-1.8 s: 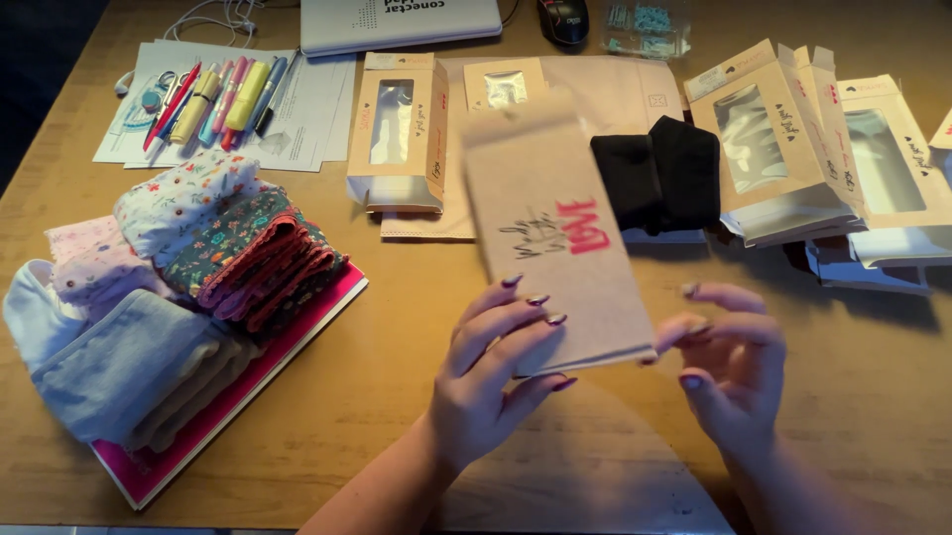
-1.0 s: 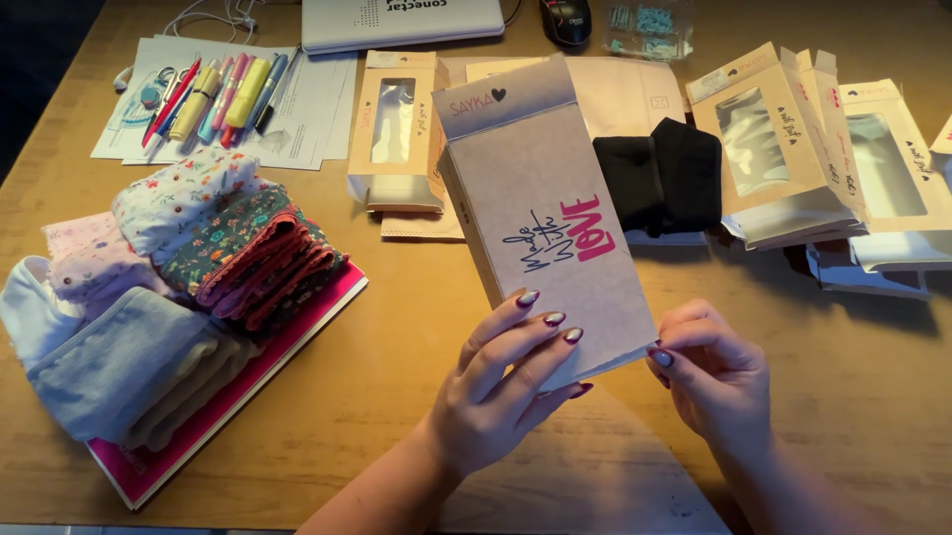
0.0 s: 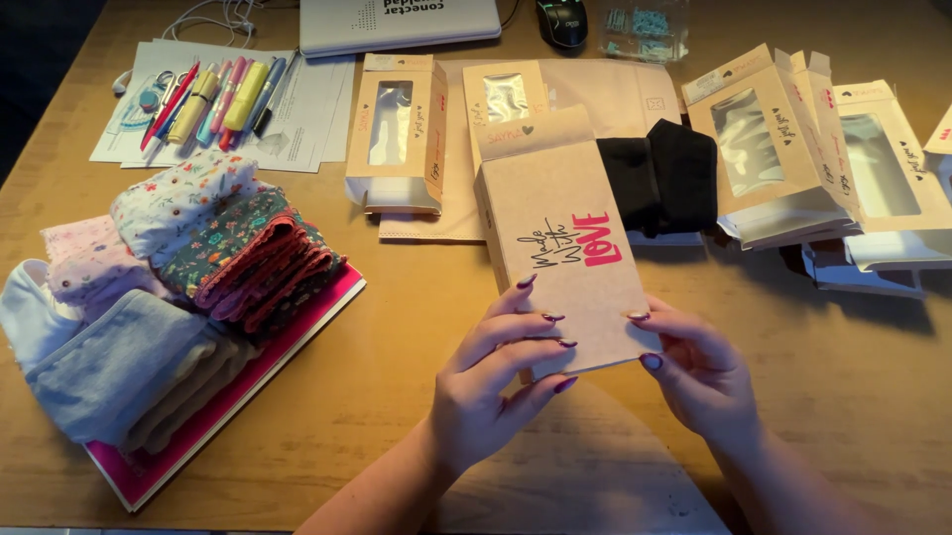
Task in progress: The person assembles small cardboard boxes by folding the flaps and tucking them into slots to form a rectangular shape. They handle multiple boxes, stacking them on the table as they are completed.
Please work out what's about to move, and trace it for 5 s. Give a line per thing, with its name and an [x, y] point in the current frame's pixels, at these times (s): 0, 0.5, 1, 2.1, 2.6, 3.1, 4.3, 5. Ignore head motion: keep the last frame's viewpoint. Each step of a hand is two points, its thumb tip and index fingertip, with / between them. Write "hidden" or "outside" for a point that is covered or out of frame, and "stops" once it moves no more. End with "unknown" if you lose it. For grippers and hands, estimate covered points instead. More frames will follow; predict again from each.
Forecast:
kraft cardboard window box: [565, 250] [649, 273] [606, 410] [646, 363] [643, 370] [614, 374] [629, 363] [540, 286]
left hand: [562, 377]/[559, 349] [565, 395]/[550, 337] [573, 408]/[512, 276] [556, 395]/[580, 380] [558, 392]/[574, 376] [557, 398]/[536, 347] [566, 384]/[582, 374] [483, 300]/[439, 256]
right hand: [651, 361]/[645, 329] [659, 350]/[694, 269] [623, 360]/[579, 365] [670, 401]/[701, 348] [709, 418]/[693, 371] [707, 383]/[686, 368] [694, 398]/[668, 376] [610, 334]/[597, 300]

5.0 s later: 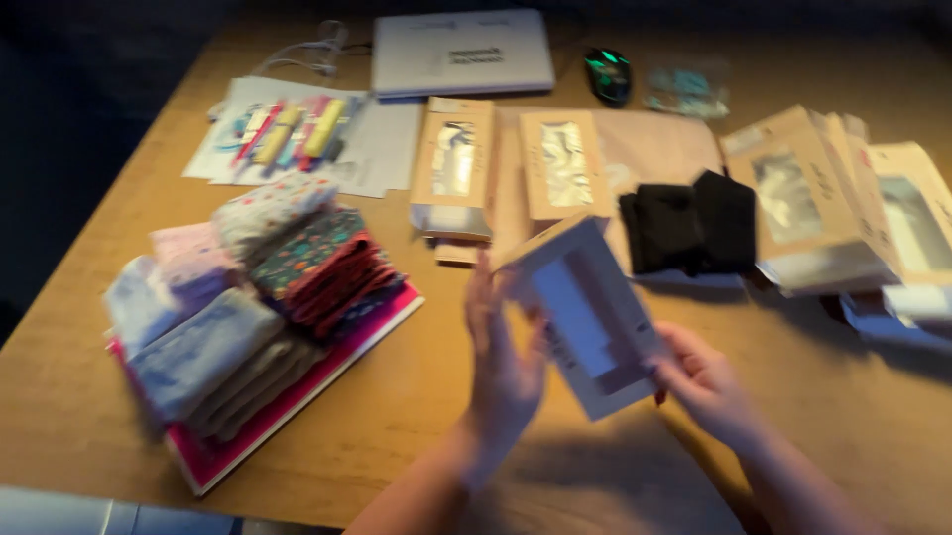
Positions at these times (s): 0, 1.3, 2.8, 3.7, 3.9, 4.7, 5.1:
kraft cardboard window box: [585, 315] [576, 152] stops
kraft cardboard window box: [455, 168] [443, 170] [644, 332] [683, 394] [676, 392] [666, 364] [664, 351]
left hand: [542, 318]/[508, 274] [575, 359]/[595, 333] [600, 372]/[591, 324] [620, 427]/[638, 430] [607, 417]/[630, 421] [622, 407]/[623, 417] [612, 410]/[623, 396]
right hand: [651, 365]/[638, 332] [470, 263]/[460, 255] [680, 398]/[737, 286] [784, 458]/[724, 376] [773, 447]/[716, 370] [797, 453]/[738, 420] [757, 434]/[742, 400]

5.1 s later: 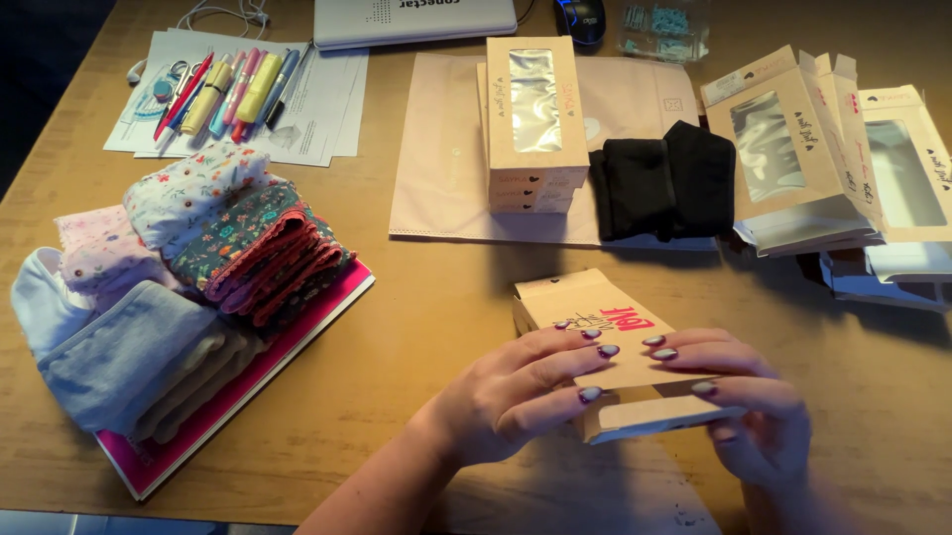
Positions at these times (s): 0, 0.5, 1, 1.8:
kraft cardboard window box: [617, 354] [613, 347] [615, 328] [614, 329]
left hand: [566, 412]/[577, 399] [581, 403]/[603, 412] [572, 389]/[586, 405] [571, 393]/[590, 400]
right hand: [727, 432]/[712, 393] [711, 391]/[728, 365] [723, 392]/[705, 391] [741, 388]/[708, 385]

